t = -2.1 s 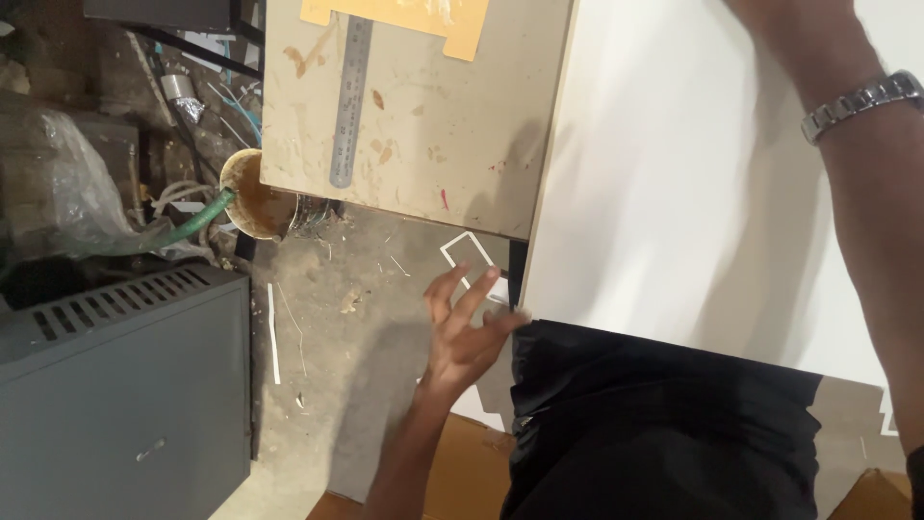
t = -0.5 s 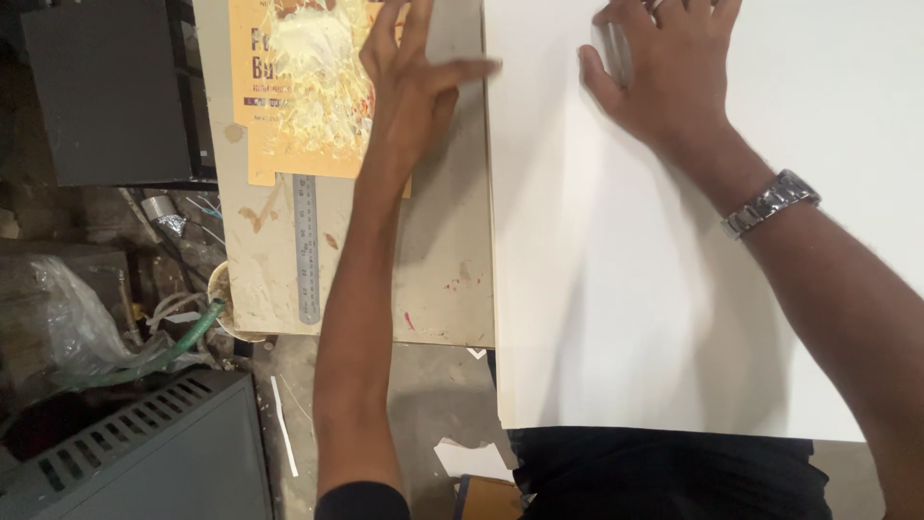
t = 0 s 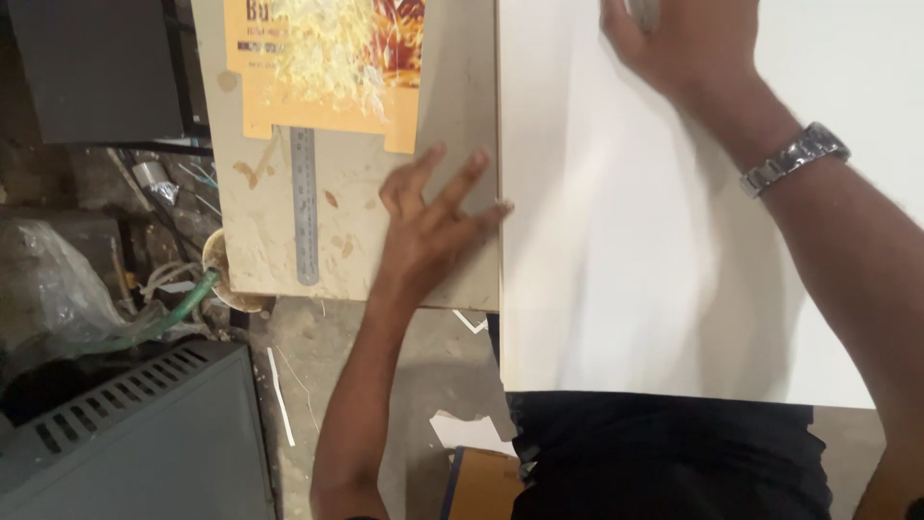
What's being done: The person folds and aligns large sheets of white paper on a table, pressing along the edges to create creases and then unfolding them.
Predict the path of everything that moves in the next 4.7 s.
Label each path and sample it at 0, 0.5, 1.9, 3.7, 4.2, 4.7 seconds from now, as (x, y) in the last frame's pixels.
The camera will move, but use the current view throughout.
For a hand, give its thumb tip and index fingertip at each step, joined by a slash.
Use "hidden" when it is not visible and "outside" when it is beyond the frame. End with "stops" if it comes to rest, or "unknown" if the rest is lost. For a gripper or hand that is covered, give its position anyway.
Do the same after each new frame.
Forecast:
large white paper sheet: (700, 195) (700, 195) (700, 195) (700, 195) (700, 195) (707, 229)
left hand: (489, 218)/(507, 212) (479, 350)/(480, 341) (432, 116)/(428, 54) (512, 361)/(526, 358) (505, 390)/(521, 388) (615, 441)/(611, 380)

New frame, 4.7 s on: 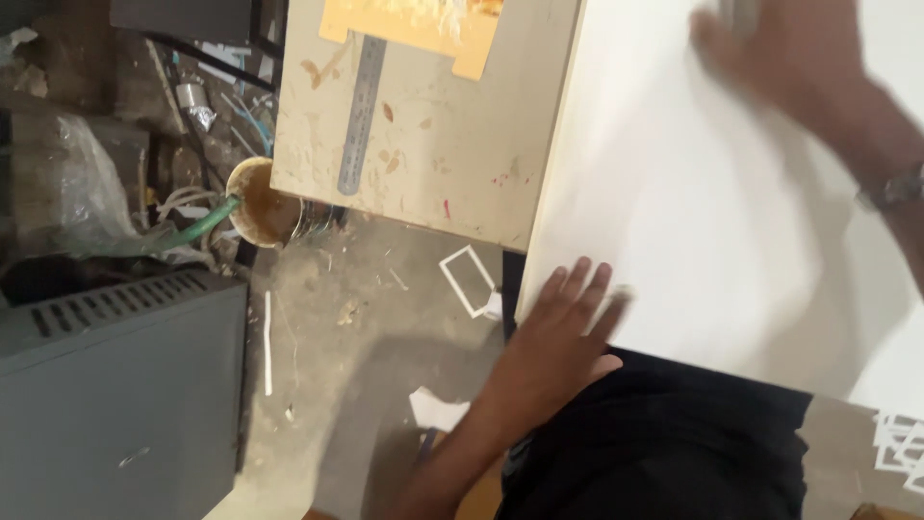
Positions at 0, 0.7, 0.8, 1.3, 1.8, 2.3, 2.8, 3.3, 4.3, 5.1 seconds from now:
large white paper sheet: (729, 188) (722, 160) (734, 154) outside outside outside outside outside hidden hidden
left hand: (620, 363)/(626, 292) (627, 366)/(630, 344) (610, 429)/(624, 413) (600, 276)/(536, 225) (635, 247)/(605, 186) (626, 246)/(613, 186) (604, 224)/(629, 155) (512, 99)/(470, 58) (432, 36)/(407, 8) (460, 41)/(482, 3)
right hand: (708, 11)/(740, 15) (706, 392)/(700, 295) (712, 385)/(698, 289) (854, 47)/(867, 15) outside outside outside (655, 2)/outside (649, 0)/outside (648, 6)/outside

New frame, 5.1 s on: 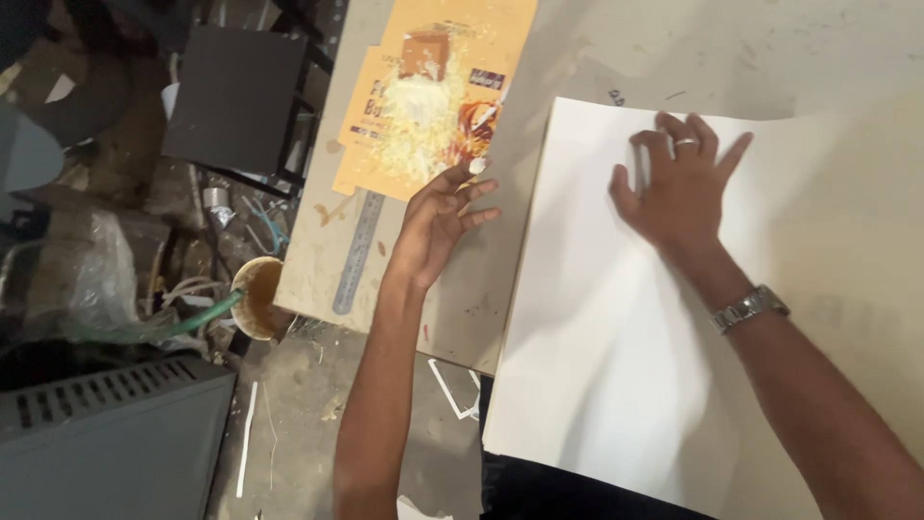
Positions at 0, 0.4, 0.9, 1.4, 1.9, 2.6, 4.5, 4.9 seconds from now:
left hand: (453, 200)/(476, 166) (533, 147)/(546, 111) (544, 133)/(555, 107) (541, 138)/(555, 106) (533, 158)/(551, 138) (526, 165)/(555, 141) (469, 422)/(500, 430) (462, 425)/(486, 435)

